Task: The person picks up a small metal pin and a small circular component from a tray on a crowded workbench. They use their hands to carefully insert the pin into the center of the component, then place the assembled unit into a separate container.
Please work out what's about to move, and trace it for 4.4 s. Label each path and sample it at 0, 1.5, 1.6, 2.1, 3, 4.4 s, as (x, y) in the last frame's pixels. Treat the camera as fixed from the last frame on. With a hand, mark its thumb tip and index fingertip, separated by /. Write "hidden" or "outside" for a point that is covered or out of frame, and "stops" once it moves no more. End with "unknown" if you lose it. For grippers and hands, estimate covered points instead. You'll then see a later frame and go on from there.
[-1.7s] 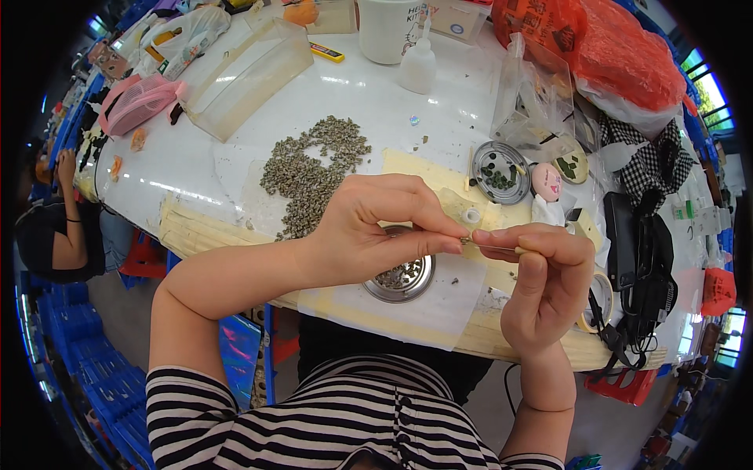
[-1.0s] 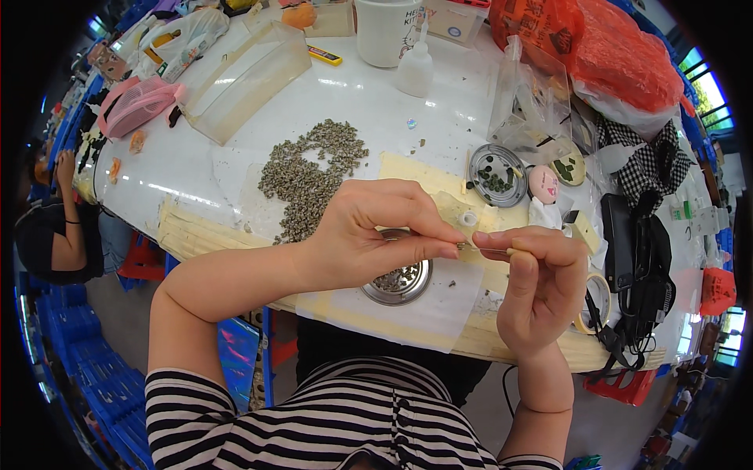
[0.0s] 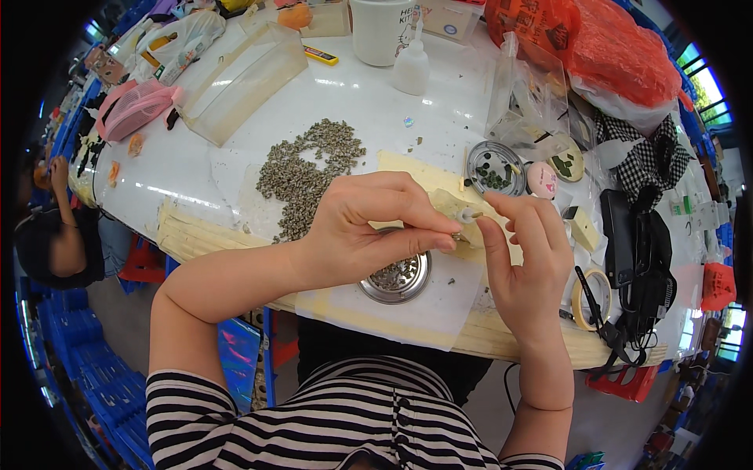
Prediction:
small metal component: (456, 236) (451, 259) (451, 260) (461, 256) (462, 265) (443, 241)
left hand: (438, 253)/(453, 231) (437, 264)/(452, 249) (434, 270)/(450, 254) (439, 259)/(449, 248) (442, 271)/(456, 258) (421, 245)/(433, 237)
right hand: (489, 216)/(496, 207) (454, 262)/(447, 252) (454, 266)/(444, 257) (462, 260)/(466, 251) (462, 267)/(463, 264) (441, 277)/(451, 243)

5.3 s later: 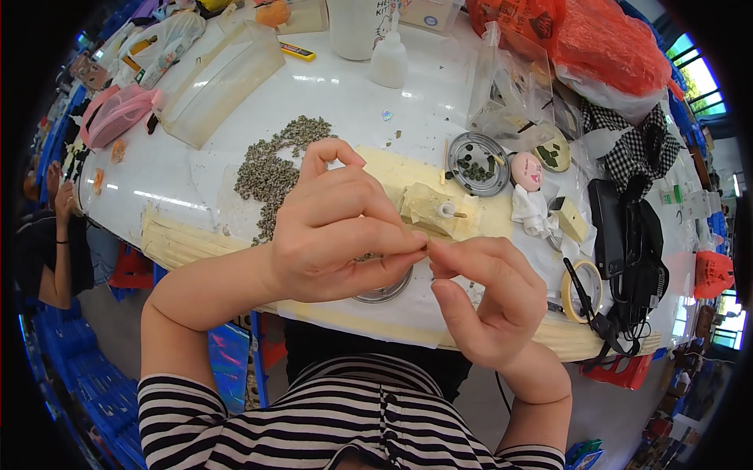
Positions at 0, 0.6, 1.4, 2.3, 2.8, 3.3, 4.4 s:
right hand: (427, 276)/(436, 244) (424, 275)/(425, 244) (429, 270)/(430, 242) (434, 262)/(434, 231) (433, 267)/(434, 247) (427, 265)/(424, 244) (431, 261)/(427, 246)

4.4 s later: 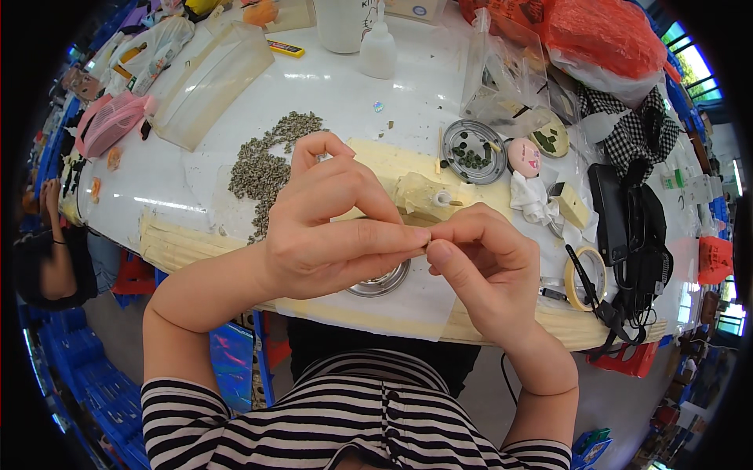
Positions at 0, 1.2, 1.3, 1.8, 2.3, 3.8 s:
small metal component: (427, 246) (431, 241) (429, 235) (427, 221) hidden (428, 224)
thin needle tool with yellowish handle: (454, 202) (454, 202) (454, 202) (454, 202) (477, 222) (472, 224)
left hand: (401, 247)/(420, 238) (407, 248)/(419, 236) (406, 244)/(416, 231) (406, 231)/(407, 219) unknown
right hand: (427, 252)/(422, 237) (434, 241)/(429, 233) (450, 230)/(447, 221) (461, 207)/(473, 197) (485, 221)/(494, 214) (477, 221)/(492, 219)

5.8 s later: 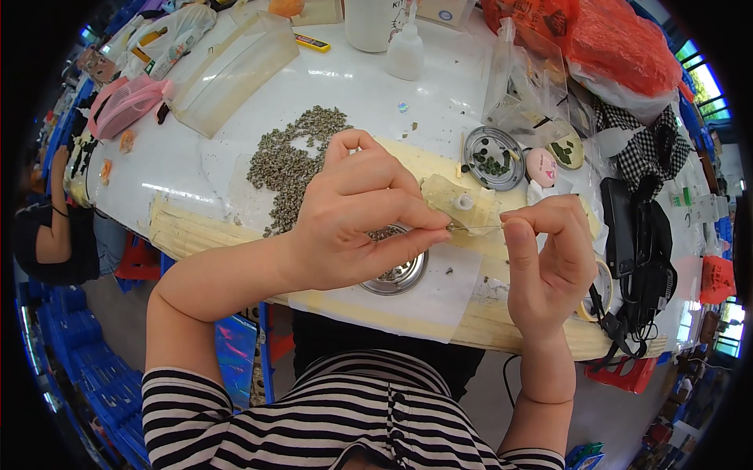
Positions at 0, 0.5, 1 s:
thin needle tool with yellowish handle: (492, 227) (477, 205) (478, 204)
right hand: (498, 221)/(510, 221) (485, 208)/(497, 201) (460, 245)/(457, 225)

